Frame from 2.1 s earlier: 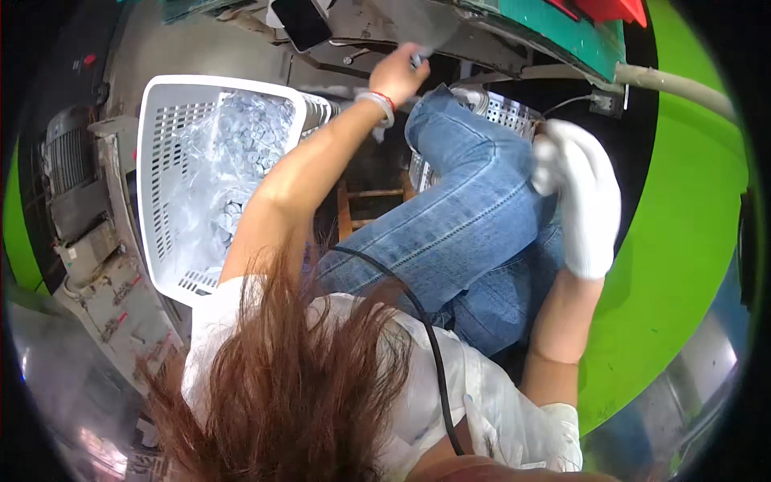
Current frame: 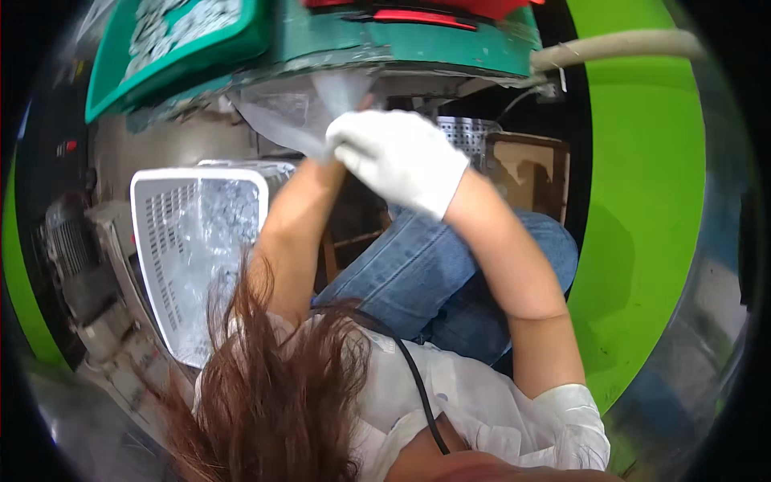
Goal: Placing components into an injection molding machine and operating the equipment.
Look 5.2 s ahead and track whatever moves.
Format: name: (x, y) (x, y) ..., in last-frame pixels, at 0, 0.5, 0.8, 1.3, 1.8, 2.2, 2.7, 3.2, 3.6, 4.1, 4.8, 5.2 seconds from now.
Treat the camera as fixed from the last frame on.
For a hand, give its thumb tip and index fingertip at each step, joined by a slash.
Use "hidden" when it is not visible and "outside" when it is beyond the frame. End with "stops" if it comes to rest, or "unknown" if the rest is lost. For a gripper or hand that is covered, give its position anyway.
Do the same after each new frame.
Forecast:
green sliding machine door with window and black handle: (675, 253) (675, 253) (675, 253) (682, 381) (695, 399) hidden hidden hidden hidden hidden hidden hidden
left hand: (344, 113)/(355, 96) (413, 82)/(397, 71) (453, 154)/(452, 136) (398, 49)/(404, 24) outside outside outside outside outside outside outside outside
right hand: (338, 158)/(334, 145) (589, 326)/(596, 310) outside outside outside outside unknown

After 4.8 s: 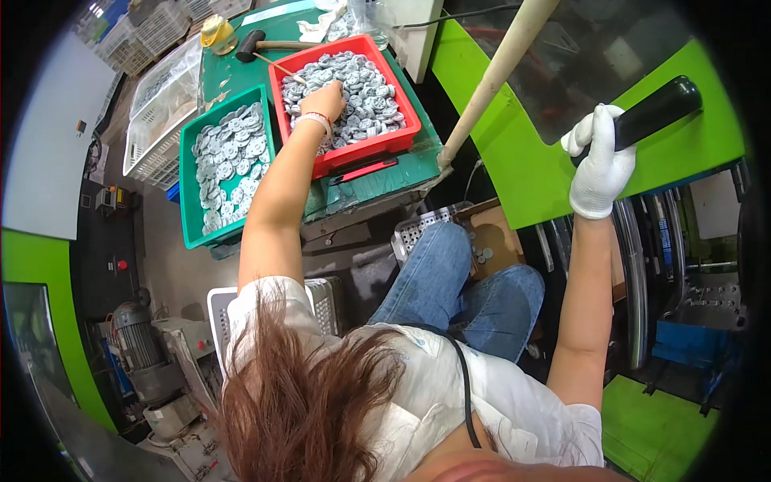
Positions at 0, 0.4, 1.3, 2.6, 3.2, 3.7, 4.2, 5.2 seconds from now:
green sliding machine door with window and black handle: (596, 90) (686, 82) stops
handful of small gray discs: (328, 101) (364, 114) hidden (431, 250) (432, 249) (432, 252) (564, 272) (644, 224)
small gray round insert: hidden hidden (626, 314) (718, 164) stops
left hand: (341, 99)/(339, 92) (376, 114)/(366, 106) (606, 312)/(629, 319) (438, 227)/(434, 240) (441, 227)/(435, 239) (440, 227)/(436, 239) (580, 253)/(565, 264) (658, 222)/(654, 216)
right hand: (600, 110)/(597, 126) (565, 125)/(575, 114) (620, 328)/(632, 299) (720, 174)/(718, 164) (721, 167)/(718, 159) (718, 162)/(718, 159) (719, 183)/(722, 171) (673, 237)/(667, 221)

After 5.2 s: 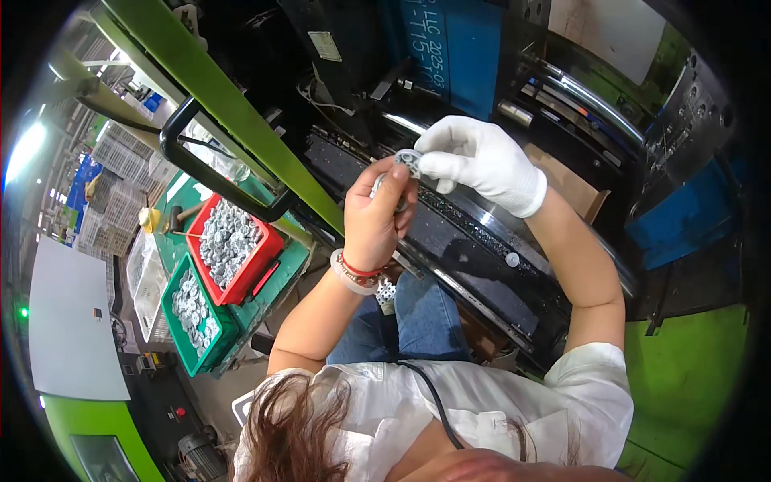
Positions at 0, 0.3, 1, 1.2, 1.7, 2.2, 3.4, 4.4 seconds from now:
handful of small gray discs: (383, 189) (389, 188) (360, 289) (327, 297) (326, 297) (326, 297) (412, 222) (401, 232)
small gray round insert: (408, 163) (425, 177) (547, 30) (542, 20) (536, 16) (531, 14) hidden hidden
left hand: (397, 169)/(407, 162) (407, 175)/(421, 180) (351, 257)/(368, 281) (323, 274)/(336, 290) (318, 277)/(329, 290) (320, 277)/(330, 289) (378, 184)/(412, 148) (402, 192)/(408, 203)
right hand: (422, 164)/(418, 151) (436, 190)/(415, 163) (536, 35)/(541, 24) (531, 28)/(537, 17) (529, 25)/(534, 14) (524, 22)/(531, 11) (417, 204)/(407, 190) (425, 207)/(415, 177)

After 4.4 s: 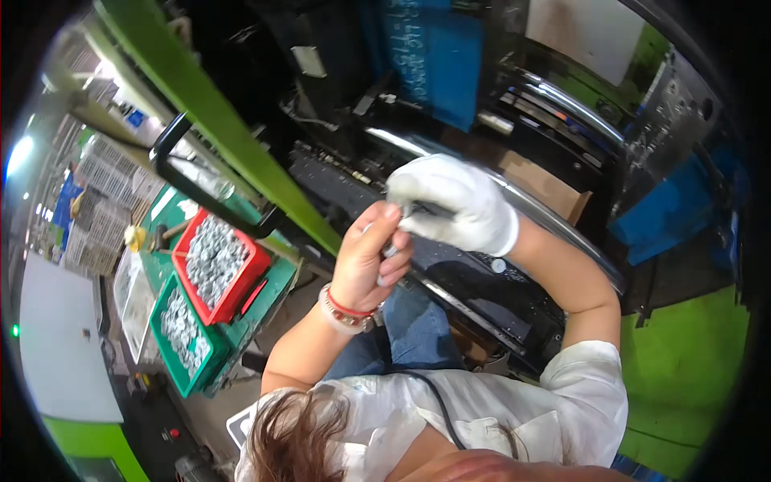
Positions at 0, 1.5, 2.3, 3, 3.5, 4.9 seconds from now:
handful of small gray discs: (389, 247) (328, 313) (334, 313) (387, 248) (385, 246) (328, 322)
small gray round insert: (401, 208) (501, 50) (504, 49) hidden hidden (503, 50)
small gray round insert: hidden hidden hidden (377, 222) (390, 193) (522, 47)
left hand: (389, 208)/(395, 219) (323, 290)/(332, 299) (330, 290)/(338, 299) (324, 194)/(388, 174) (364, 201)/(394, 199) (330, 301)/(335, 309)
right hand: (413, 222)/(402, 193) (498, 55)/(507, 47) (508, 70)/(502, 51) (390, 228)/(385, 215) (394, 196)/(396, 181) (516, 51)/(523, 42)

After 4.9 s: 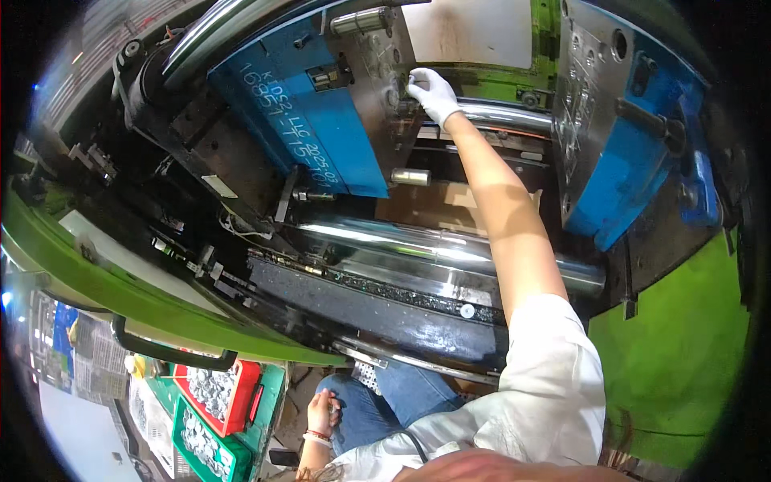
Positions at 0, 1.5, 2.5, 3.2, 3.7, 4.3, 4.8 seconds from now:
small gray round insert: hidden hidden (303, 309) (310, 297) (412, 60) (401, 58) (398, 58)
left hand: (325, 391)/(332, 397) (330, 388)/(339, 396) (292, 320)/(306, 309) (302, 315)/(323, 308) (329, 387)/(338, 389) (316, 389)/(329, 390) (316, 387)/(330, 388)
right hand: (406, 88)/(411, 75) (420, 87)/(413, 73) (314, 319)/(308, 300) (319, 310)/(296, 280) (406, 65)/(412, 54) (396, 67)/(402, 52) (397, 66)/(399, 52)

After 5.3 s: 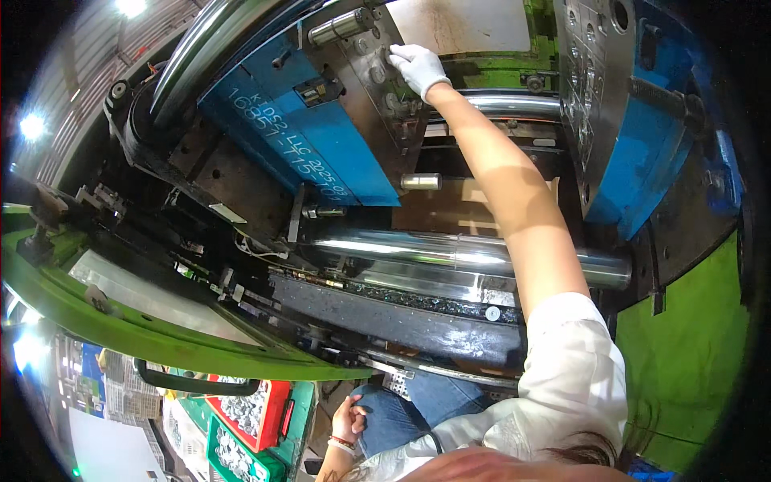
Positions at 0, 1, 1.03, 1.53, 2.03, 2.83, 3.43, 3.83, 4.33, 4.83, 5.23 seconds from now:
small gray round insert: hidden (314, 350) (312, 347) (322, 328) (326, 323) (403, 33) (390, 35) stops
left hand: (346, 399)/(360, 398) (259, 316)/(281, 300) (260, 320)/(285, 300) (328, 341)/(312, 336) (340, 341)/(318, 332) (188, 364)/(193, 358) (186, 371)/(184, 364) stops
right hand: (390, 59)/(392, 50) (336, 351)/(321, 346) (334, 347)/(320, 340) (325, 322)/(311, 312) (331, 340)/(318, 308) (401, 36)/(407, 23) (387, 41)/(391, 27) (384, 40)/(388, 23) (379, 35)/(384, 25) (379, 36)/(384, 28) (384, 29)/(384, 25)

